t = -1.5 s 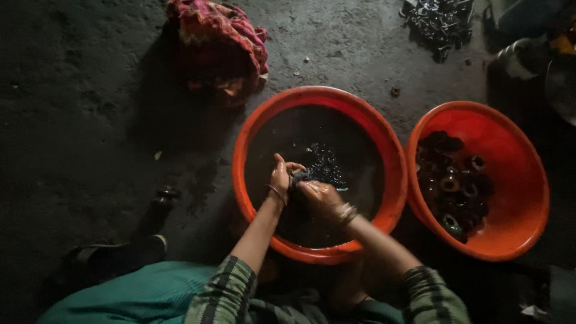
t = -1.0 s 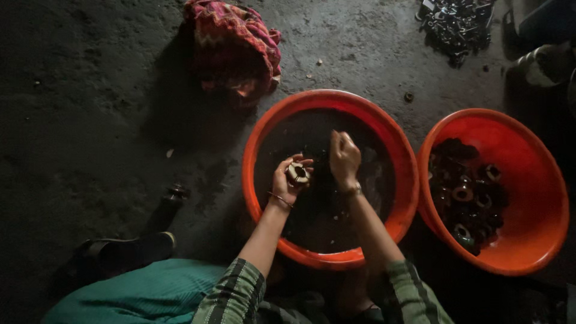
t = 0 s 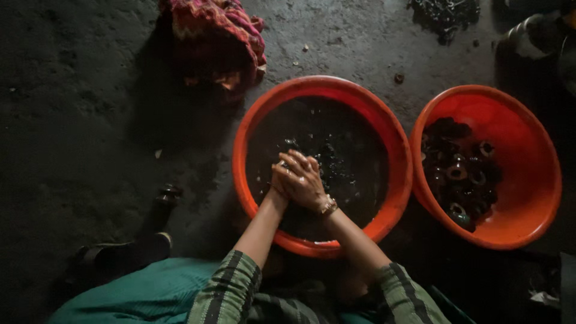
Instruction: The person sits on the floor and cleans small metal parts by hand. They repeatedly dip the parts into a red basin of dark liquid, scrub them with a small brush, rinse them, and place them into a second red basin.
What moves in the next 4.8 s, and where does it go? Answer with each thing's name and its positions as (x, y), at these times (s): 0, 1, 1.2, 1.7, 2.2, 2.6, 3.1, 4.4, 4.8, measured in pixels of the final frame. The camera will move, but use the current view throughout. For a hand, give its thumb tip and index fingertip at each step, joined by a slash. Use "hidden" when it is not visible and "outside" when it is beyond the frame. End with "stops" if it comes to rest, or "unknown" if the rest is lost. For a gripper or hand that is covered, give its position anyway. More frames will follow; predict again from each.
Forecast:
slotted metal socket with pale rim: (292, 163) (294, 160) (294, 159) (293, 160) (304, 159) (311, 158) (301, 153) (442, 140) (442, 140)
dark blue scrubbing rag: hidden hidden (303, 140) (319, 160) (325, 148) (323, 162) (320, 178) stops
left hand: (288, 153)/(297, 154) (281, 153)/(296, 146) (280, 151)/(291, 145) (284, 146)/(288, 149) (304, 161)/(313, 160) (301, 154)/(314, 152) (283, 146)/(309, 145) (257, 145)/(265, 140) (260, 145)/(268, 141)
right hand: (284, 170)/(281, 163) (309, 128)/(318, 120) (298, 144)/(306, 138) (318, 165)/(316, 159) (311, 157)/(313, 150) (329, 151)/(325, 151) (334, 157)/(342, 147) (284, 147)/(287, 122) (287, 142)/(289, 135)

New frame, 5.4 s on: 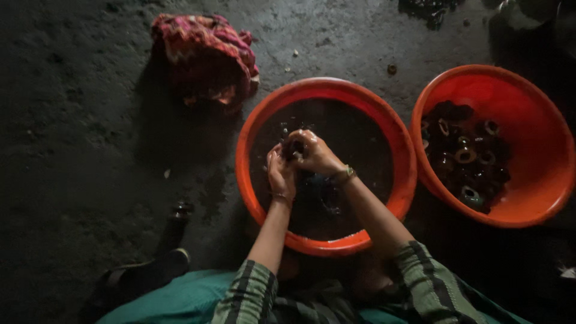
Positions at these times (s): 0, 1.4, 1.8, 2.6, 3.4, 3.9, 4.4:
dark slotted metal socket: (295, 148) (308, 170) (300, 168) (291, 172) hidden hidden (292, 178)
dark blue scrubbing rag: (320, 187) (318, 163) (359, 132) (335, 144) (332, 161) stops
left hand: (273, 153)/(282, 146) (296, 158)/(308, 158) (281, 157)/(298, 154) (276, 160)/(290, 159) (287, 163)/(295, 167) stops
right hand: (292, 159)/(287, 141) (331, 150)/(330, 148) (371, 108)/(384, 106) (326, 187)/(313, 169) (291, 178)/(288, 172) (287, 165)/(291, 166) (296, 158)/(303, 156)

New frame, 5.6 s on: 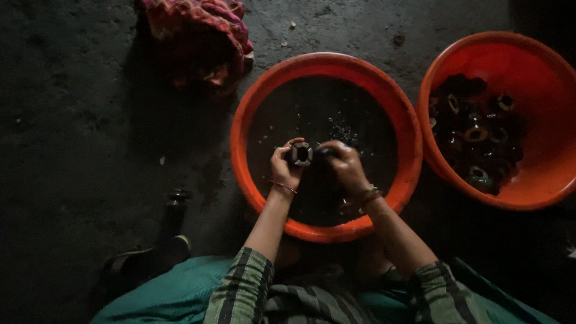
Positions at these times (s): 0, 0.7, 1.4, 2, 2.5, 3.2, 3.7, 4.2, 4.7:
dark slotted metal socket: (301, 154) (314, 158) (317, 153) (311, 160) (293, 156) (303, 151) (306, 153) (309, 155) (313, 150)
dark blue scrubbing rag: (328, 153) (338, 147) (343, 148) (336, 142) (325, 153) (351, 157) (338, 147) (325, 145) (322, 134)
left hand: (287, 146)/(301, 137) (309, 145)/(322, 138) (304, 141)/(318, 136) (301, 140)/(319, 136) (284, 144)/(292, 145) (288, 142)/(301, 140) (292, 144)/(303, 143) (296, 146)/(313, 140) (308, 146)/(322, 142)
right hand: (328, 160)/(317, 153) (320, 166)/(321, 155) (323, 162)/(319, 154) (319, 166)/(319, 157) (332, 137)/(329, 145) (311, 160)/(308, 149) (313, 133)/(312, 136) (333, 132)/(322, 139) (326, 130)/(323, 138)

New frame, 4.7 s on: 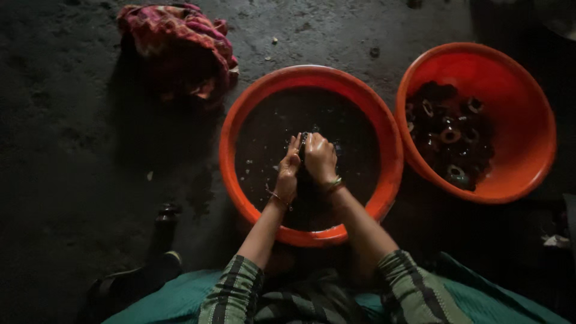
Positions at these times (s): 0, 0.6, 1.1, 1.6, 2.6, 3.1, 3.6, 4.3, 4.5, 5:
dark slotted metal socket: (299, 155) (305, 149) (444, 145) (471, 171) stops
green round metal part: hidden hidden hidden hidden (293, 174) (303, 168) (298, 164) (287, 169) (289, 168) (294, 166)
dark blue scrubbing rag: (307, 140) (310, 157) (323, 155) (323, 155) (305, 167) (327, 154) (319, 157) (308, 170) (316, 157) (318, 159)
left hand: (294, 151)/(307, 146) (294, 149)/(303, 143) (286, 165)/(272, 149) (275, 169)/(264, 162) (283, 154)/(296, 159) (295, 157)/(295, 164) (277, 154)/(295, 144) (271, 153)/(289, 157) (278, 156)/(289, 155) (282, 159)/(294, 159)
right hand: (310, 135)/(309, 143) (304, 164)/(304, 134) (430, 126)/(450, 120) (340, 136)/(350, 119) (296, 183)/(294, 162) (314, 158)/(314, 155) (324, 141)/(318, 142) (308, 187)/(299, 180) (314, 166)/(315, 156) (303, 168)/(306, 159)

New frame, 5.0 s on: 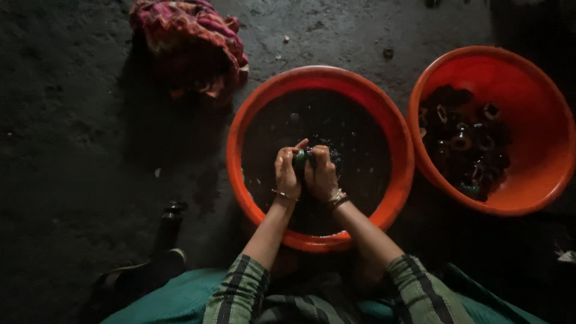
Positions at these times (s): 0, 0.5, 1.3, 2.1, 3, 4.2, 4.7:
green round metal part: (300, 158) (305, 158) (298, 165) (287, 163) (291, 148) (282, 164) (283, 163)
small flat metal blade: hidden hidden hidden hidden hidden (403, 199) (333, 168)
left hand: (287, 150)/(300, 152) (299, 151)/(300, 147) (288, 150)/(290, 137) (276, 151)/(289, 139) (289, 142)/(293, 136) (280, 150)/(281, 150) (279, 155)/(280, 152)
right hand: (308, 161)/(311, 153) (314, 153)/(313, 148) (319, 148)/(309, 152) (303, 164)/(303, 155) (294, 173)/(298, 152) (406, 194)/(411, 192) (325, 171)/(336, 179)

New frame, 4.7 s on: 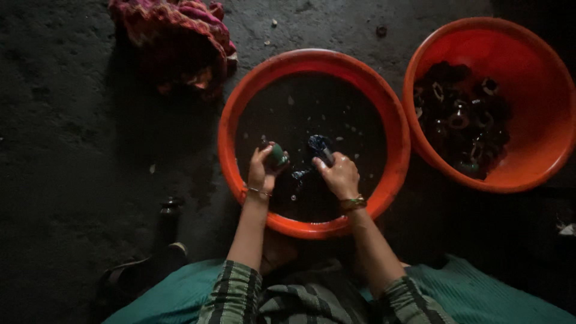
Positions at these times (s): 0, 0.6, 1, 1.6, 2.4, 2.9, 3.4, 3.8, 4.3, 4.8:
green round metal part: (275, 156) (275, 158) (273, 159) (276, 162) (276, 169) (275, 172) (272, 171) (275, 173) (276, 175) (255, 166)
dark blue scrubbing rag: (317, 146) (317, 146) (319, 138) (358, 108) (299, 146) (310, 151) (301, 157) (311, 154) stops
small flat metal blade: (326, 157) (336, 119) (342, 110) (372, 95) (305, 134) (299, 171) (304, 163) (299, 179) (301, 176) hidden
left hand: (270, 148)/(272, 145) (270, 149)/(271, 145) (271, 151)/(272, 147) (272, 153)/(273, 149) (275, 158)/(276, 160) (287, 165)/(286, 162) (287, 175)/(281, 162) (288, 176)/(282, 163) (274, 158)/(275, 162) (244, 153)/(250, 155)
right hand: (318, 161)/(330, 167) (324, 138)/(328, 137) (337, 126)/(333, 128) (379, 101)/(382, 107) (307, 142)/(306, 141) (301, 175)/(300, 178) (309, 174)/(303, 165) (308, 184)/(308, 189) (313, 176)/(311, 178) (300, 180)/(294, 182)

